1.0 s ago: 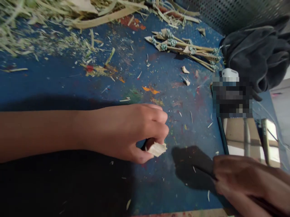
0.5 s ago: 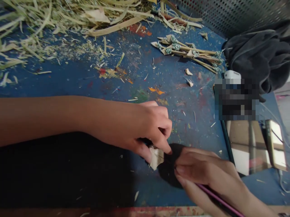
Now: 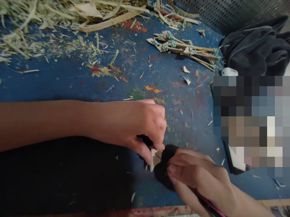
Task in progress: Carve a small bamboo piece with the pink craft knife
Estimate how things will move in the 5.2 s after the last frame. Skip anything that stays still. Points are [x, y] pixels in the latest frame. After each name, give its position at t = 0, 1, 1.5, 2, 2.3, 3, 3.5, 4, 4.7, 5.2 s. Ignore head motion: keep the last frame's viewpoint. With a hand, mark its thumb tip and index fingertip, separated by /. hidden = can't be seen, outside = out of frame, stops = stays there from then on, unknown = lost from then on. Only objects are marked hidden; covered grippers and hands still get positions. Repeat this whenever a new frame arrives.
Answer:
small pale bamboo piece: [155, 159] [154, 157] [157, 158] [166, 132] [164, 133] [167, 132] [167, 132] [166, 133] [166, 132] [173, 125]
pink craft knife: [206, 198] [203, 207] [214, 193] [224, 178] [217, 179] [205, 183] [207, 180] [204, 181] [199, 182] [204, 145]
left hand: [150, 165]/[159, 156] [148, 172]/[163, 156] [153, 168]/[161, 159] [167, 140]/[165, 128] [162, 138]/[167, 129] [163, 134]/[163, 132] [162, 133]/[165, 132] [163, 134]/[165, 132] [162, 135]/[164, 134] [168, 129]/[171, 121]

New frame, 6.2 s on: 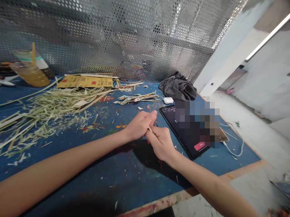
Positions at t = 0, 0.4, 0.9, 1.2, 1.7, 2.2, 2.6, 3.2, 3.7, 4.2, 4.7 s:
small pale bamboo piece: [150, 129] [145, 131] [141, 126] [120, 129] [129, 212] [125, 151] [127, 148] [126, 152] stops
pink craft knife: [161, 164] [161, 164] [161, 164] [161, 164] [152, 130] [151, 127] [148, 131] [151, 141] [146, 140] [146, 120] [140, 121]
left hand: [157, 111]/[147, 127] [152, 114]/[142, 131] [145, 128]/[146, 130] [123, 127]/[125, 128] [128, 212]/outside [130, 150]/[133, 150] [125, 152]/[132, 144] [124, 158]/[130, 148] stops
right hand: [145, 130]/[151, 143] [140, 133]/[147, 147] [137, 128]/[143, 142] [148, 125]/[150, 132] [154, 123]/[149, 119] [159, 115]/[146, 127] [138, 137]/[140, 136] [149, 131]/[144, 132] [144, 137]/[150, 141] [148, 119]/[148, 127] [146, 123]/[143, 117]

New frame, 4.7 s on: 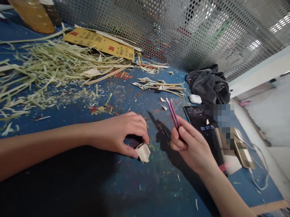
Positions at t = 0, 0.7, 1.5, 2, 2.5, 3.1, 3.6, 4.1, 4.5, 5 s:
small pale bamboo piece: [143, 153] [141, 157] [139, 158] [140, 159] [142, 157] [141, 156] [141, 155] [143, 155] stops
pink craft knife: [175, 121] [188, 170] [175, 189] [175, 196] [172, 188] [169, 178] [170, 187] [182, 179] [167, 185] [183, 180]
left hand: [140, 158]/[147, 148] [137, 162]/[144, 153] [135, 164]/[146, 155] [137, 167]/[145, 158] [139, 167]/[144, 153] [138, 158]/[141, 153] [139, 156]/[137, 155] [141, 157]/[138, 157] stops
right hand: [181, 126]/[176, 115] [165, 163]/[155, 154] [151, 171]/[142, 171] [153, 177]/[144, 177] unknown

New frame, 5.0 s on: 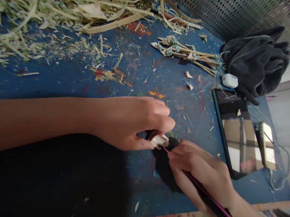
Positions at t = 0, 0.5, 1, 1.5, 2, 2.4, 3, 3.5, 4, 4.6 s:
small pale bamboo piece: [159, 141] [158, 141] [166, 137] [159, 129] [188, 119] [172, 105] [159, 113] [158, 123] [155, 124] [155, 126]
pink craft knife: [213, 177] [233, 175] [210, 138] [210, 138] [210, 138] [210, 138] [199, 138] [236, 134] [199, 147] [189, 150]
left hand: [155, 142]/[152, 139] [153, 141]/[150, 138] [162, 144]/[170, 143] [191, 86]/[156, 128] [176, 77]/[165, 88] [180, 84]/[171, 106] [172, 109]/[166, 107] [151, 126]/[163, 120] [151, 127]/[155, 123] [150, 127]/[152, 125]

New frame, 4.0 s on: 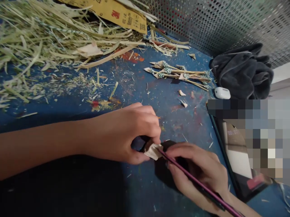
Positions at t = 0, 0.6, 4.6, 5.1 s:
pink craft knife: [199, 184] [190, 186] hidden [190, 194]
left hand: [150, 154]/[153, 150] [149, 154]/[151, 152] [151, 160]/[153, 156] [152, 160]/[152, 158]
right hand: [173, 162]/[167, 162] [170, 171]/[164, 173] unknown

